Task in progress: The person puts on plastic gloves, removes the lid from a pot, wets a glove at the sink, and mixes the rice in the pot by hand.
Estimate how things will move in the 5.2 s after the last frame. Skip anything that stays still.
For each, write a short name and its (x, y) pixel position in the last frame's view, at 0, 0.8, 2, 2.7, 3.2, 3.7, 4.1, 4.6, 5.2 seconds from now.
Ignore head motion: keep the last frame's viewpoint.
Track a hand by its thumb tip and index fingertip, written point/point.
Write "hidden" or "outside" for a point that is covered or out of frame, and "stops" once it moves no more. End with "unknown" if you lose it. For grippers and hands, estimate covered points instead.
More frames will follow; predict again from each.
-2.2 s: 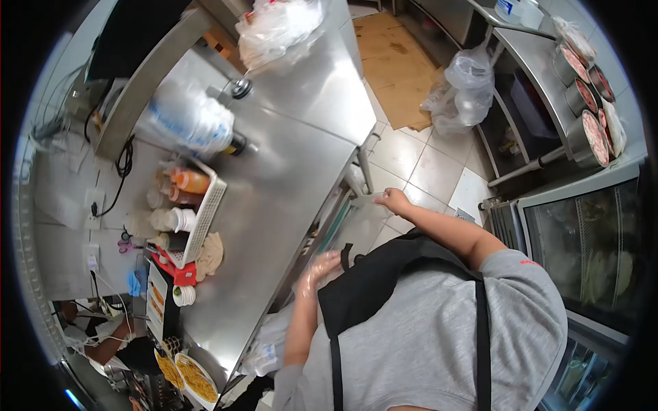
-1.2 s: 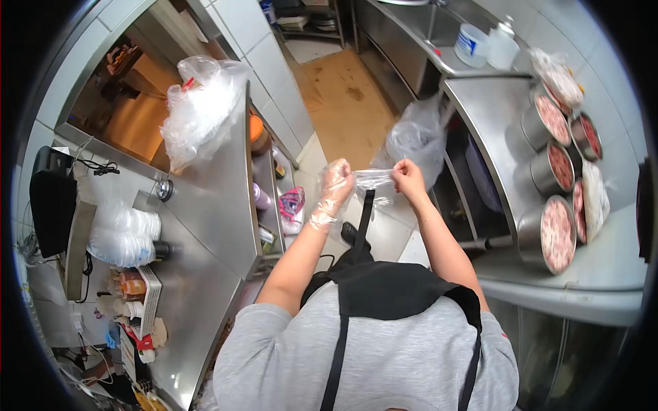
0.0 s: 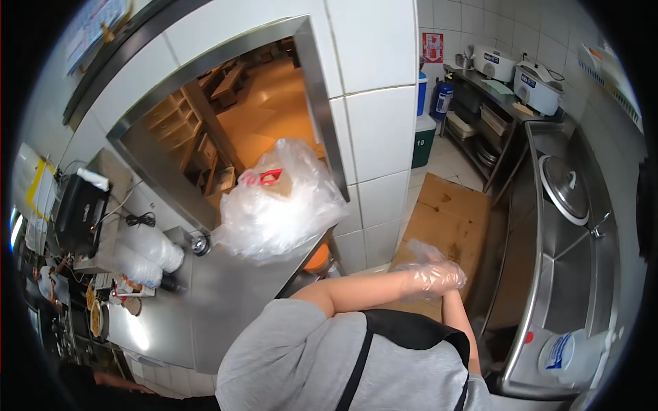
steel pot lid with white handle: (564, 187) (564, 187) (564, 187) (564, 187) (567, 188) (567, 132) (557, 145) stops
left hand: (444, 272)/(442, 264) (516, 170)/(514, 174) (537, 120)/(536, 122) (549, 131)/(549, 133) (532, 90)/(532, 93) (524, 84)/(524, 87) (515, 80)/(515, 83) (536, 99)/(535, 103) (556, 167)/(555, 172)
right hand: (419, 259)/(425, 246) (522, 156)/(513, 153) (541, 111)/(550, 122) (577, 147)/(583, 155) (575, 180)/(578, 183) (574, 123)/(578, 130) (565, 135)/(568, 140) (562, 122)/(571, 135) (582, 178)/(581, 191)

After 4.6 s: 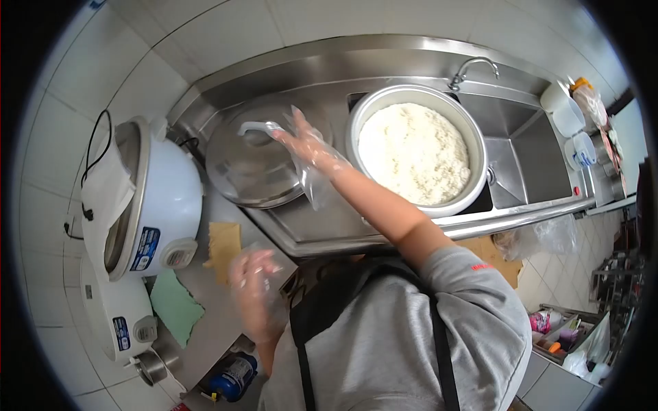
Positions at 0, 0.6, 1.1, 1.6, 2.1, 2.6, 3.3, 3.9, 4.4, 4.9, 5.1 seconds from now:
left hand: (257, 258)/(265, 256) (477, 189)/(473, 189) (401, 173)/(392, 179) (398, 181)/(391, 184) (403, 171)/(397, 177) (405, 171)/(399, 176) (406, 175)/(399, 179) (405, 173)/(398, 178) (409, 168)/(391, 142) (439, 165)/(421, 146) (428, 161)/(408, 146)
right hand: (276, 136)/(300, 108) (479, 120)/(460, 116) (460, 139)/(458, 147) (458, 125)/(460, 134) (454, 109)/(441, 119) (443, 125)/(444, 130) (417, 141)/(432, 131) (431, 115)/(434, 120) (418, 159)/(414, 134) (424, 172)/(426, 147) (421, 174)/(421, 152)

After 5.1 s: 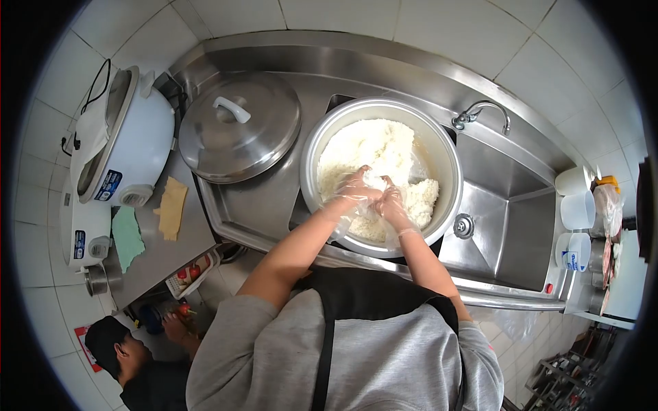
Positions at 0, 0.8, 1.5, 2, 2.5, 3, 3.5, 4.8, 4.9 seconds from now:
cooked white rice: (374, 173) (373, 177) (388, 171) (389, 174) (381, 174) (379, 178) (380, 181) (374, 172) (374, 172)
left hand: (378, 194)/(368, 169) (371, 170)/(380, 177) (351, 195)/(359, 196) (361, 207)/(377, 181) (340, 183)/(343, 166) (353, 167)/(352, 167) (378, 185)/(372, 176) (361, 222)/(357, 176) (360, 220)/(360, 177)
right hand: (366, 204)/(381, 180) (375, 191)/(382, 171) (371, 217)/(379, 176) (361, 198)/(360, 179) (356, 188)/(361, 172) (377, 187)/(379, 176) (372, 190)/(373, 166) (364, 214)/(364, 186) (365, 212)/(365, 184)

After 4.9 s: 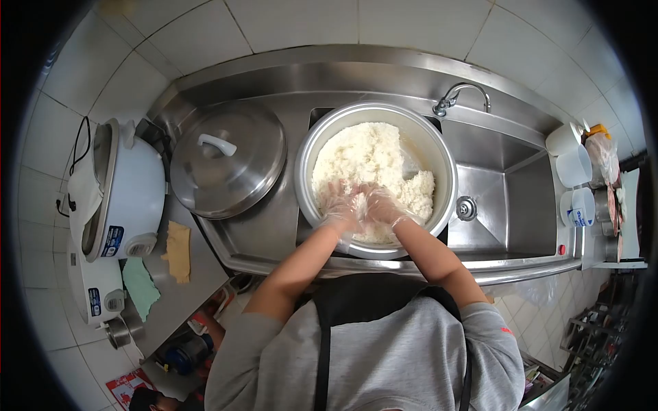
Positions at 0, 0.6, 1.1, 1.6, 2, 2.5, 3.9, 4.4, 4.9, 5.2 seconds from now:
left hand: (364, 227)/(355, 185) (365, 193)/(352, 181) (358, 180)/(360, 180) (345, 177)/(351, 178) (363, 216)/(345, 198) (371, 189)/(377, 191) (372, 238)/(355, 198) (379, 213)/(362, 192) (368, 199)/(366, 185) (364, 200)/(367, 194)
right hand: (367, 218)/(361, 190) (367, 199)/(373, 177) (347, 213)/(347, 188) (361, 170)/(368, 166) (366, 178)/(368, 175) (368, 205)/(366, 198) (387, 213)/(386, 207) (374, 209)/(375, 203) (370, 189)/(380, 189) (374, 192)/(384, 191)

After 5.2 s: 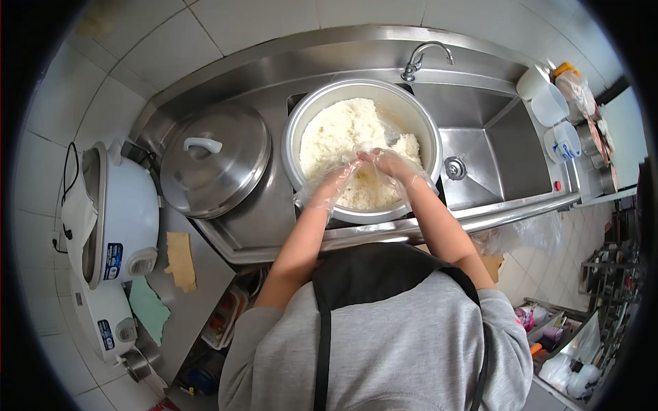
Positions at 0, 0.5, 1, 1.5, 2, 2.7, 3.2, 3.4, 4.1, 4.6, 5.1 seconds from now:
left hand: (354, 167)/(356, 162) (368, 154)/(370, 146) (399, 136)/(399, 133) (398, 149)/(390, 152) (426, 116)/(417, 122) (425, 105)/(414, 110) (412, 108)/(401, 114) (416, 105)/(406, 109) (385, 130)/(377, 135) (381, 161)/(362, 140) (365, 174)/(338, 164)
right hand: (362, 155)/(371, 155) (377, 171)/(384, 149) (448, 90)/(446, 90) (434, 62)/(432, 62) (451, 45)/(444, 47) (462, 47)/(455, 49) (505, 66)/(502, 69) (472, 64)/(469, 65) (427, 61)/(427, 60) (465, 87)/(463, 96) (396, 146)/(395, 144)

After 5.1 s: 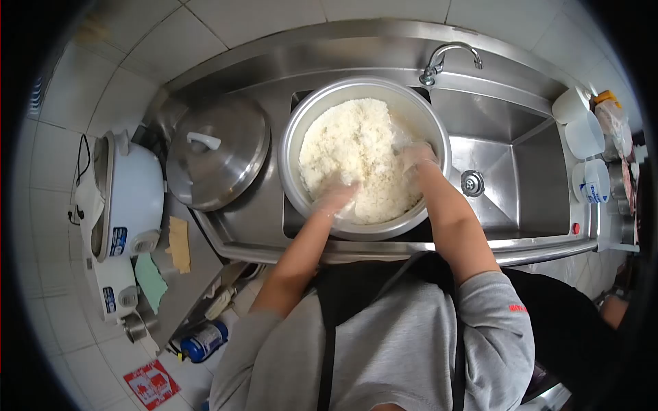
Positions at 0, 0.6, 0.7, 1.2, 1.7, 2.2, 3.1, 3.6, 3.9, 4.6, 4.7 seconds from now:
left hand: (360, 187)/(335, 171) (365, 178)/(360, 165) (360, 164)/(356, 161) (340, 155)/(355, 159) (337, 142)/(344, 148) (348, 207)/(352, 173) (353, 178)/(349, 162) (368, 197)/(352, 159) (368, 193)/(354, 160) (355, 183)/(357, 158) (351, 183)/(355, 157)
right hand: (403, 157)/(403, 154) (394, 140)/(392, 144) (385, 141)/(379, 144) (342, 171)/(344, 154) (346, 153)/(357, 149) (365, 207)/(369, 176) (367, 179)/(378, 169) (404, 181)/(406, 174) (411, 156)/(411, 155) (374, 156)/(382, 162) (363, 167)/(371, 170)

